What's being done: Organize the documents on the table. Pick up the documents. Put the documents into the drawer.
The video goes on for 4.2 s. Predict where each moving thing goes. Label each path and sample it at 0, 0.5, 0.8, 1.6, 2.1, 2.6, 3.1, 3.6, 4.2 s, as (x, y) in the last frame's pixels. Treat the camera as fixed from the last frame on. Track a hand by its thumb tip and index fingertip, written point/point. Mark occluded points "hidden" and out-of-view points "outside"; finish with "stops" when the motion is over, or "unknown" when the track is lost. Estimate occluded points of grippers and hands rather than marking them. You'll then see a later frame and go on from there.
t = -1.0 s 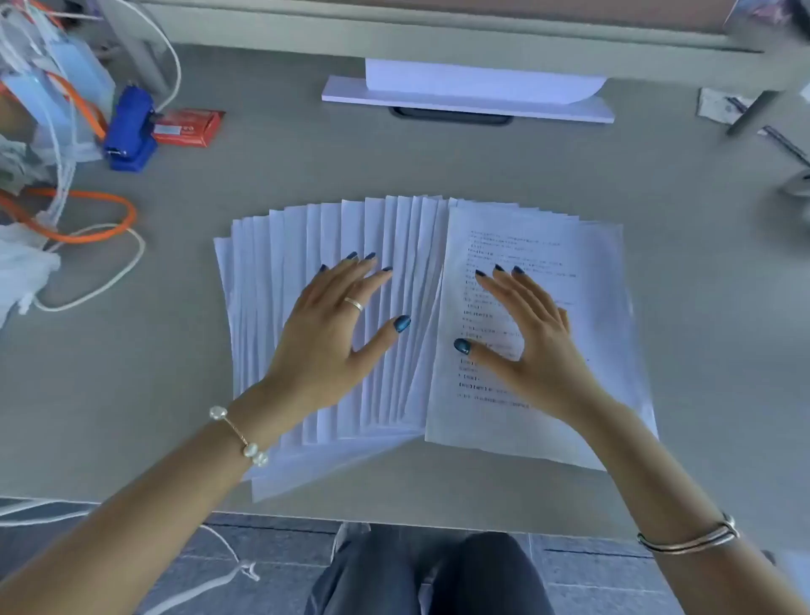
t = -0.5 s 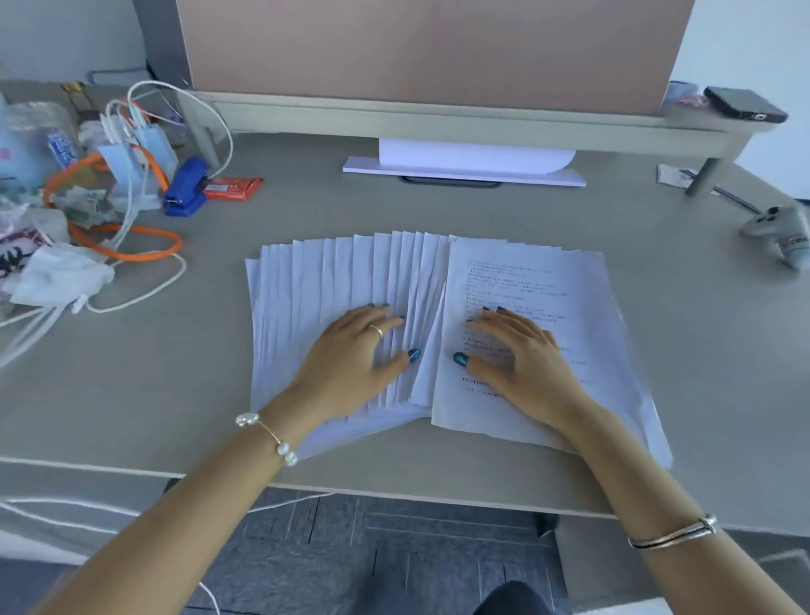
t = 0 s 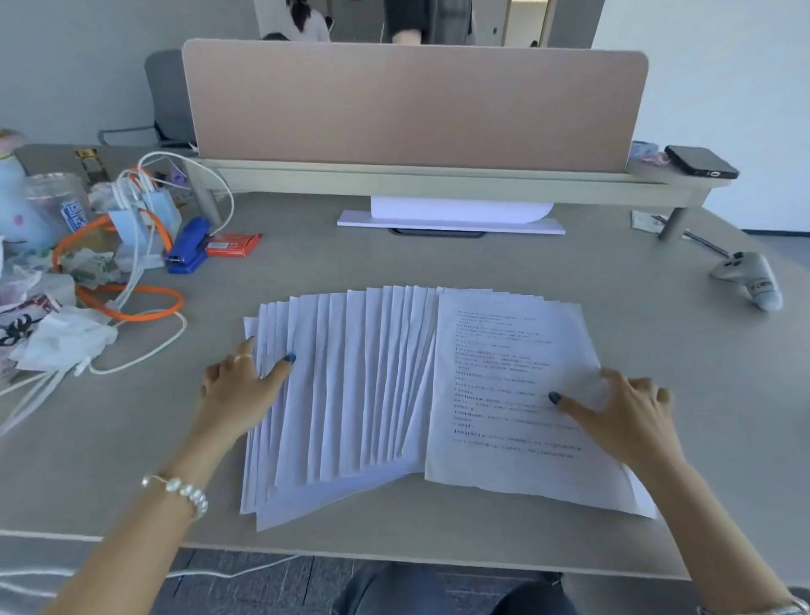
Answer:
stack of printed white documents: (437, 396) (422, 386) (425, 360) (492, 253) (504, 259) (752, 361) outside outside outside
left hand: (288, 355)/(248, 335) (377, 360)/(349, 308) (382, 349)/(313, 274) (449, 293)/(440, 275) (450, 305)/(451, 294) (692, 396)/(702, 390) outside outside outside
right hand: (553, 397)/(602, 369) (451, 374)/(486, 339) (464, 351)/(515, 320) (528, 286)/(533, 284) (536, 325)/(541, 313) outside outside outside outside

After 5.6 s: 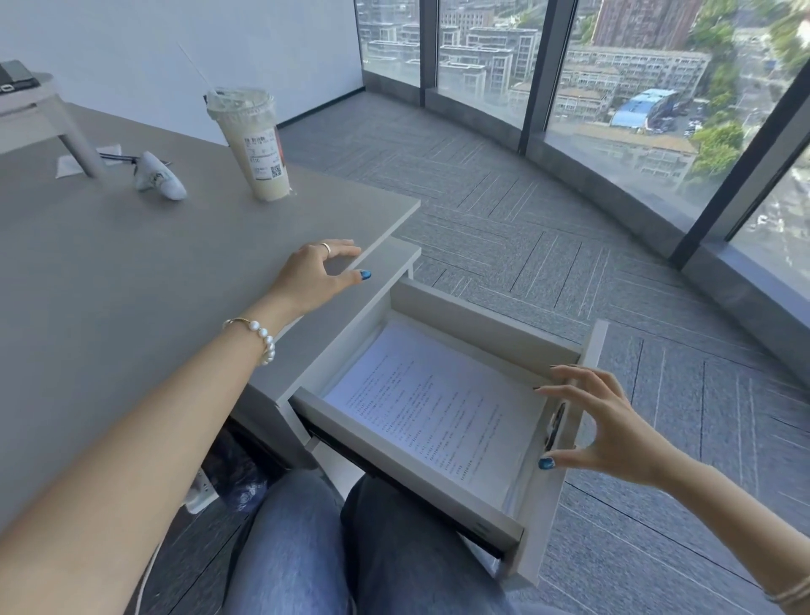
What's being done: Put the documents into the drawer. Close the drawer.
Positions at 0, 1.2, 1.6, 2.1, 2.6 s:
gray cabinet drawer: (456, 425) (396, 377) (359, 358) (357, 335) (358, 336)
left hand: (366, 272)/(360, 250) (368, 271)/(359, 247) (366, 266)/(353, 239) stops
right hand: (542, 464)/(532, 388) (409, 407)/(429, 324) (350, 378)/(392, 297) (324, 361)/(369, 299) (327, 365)/(374, 297)

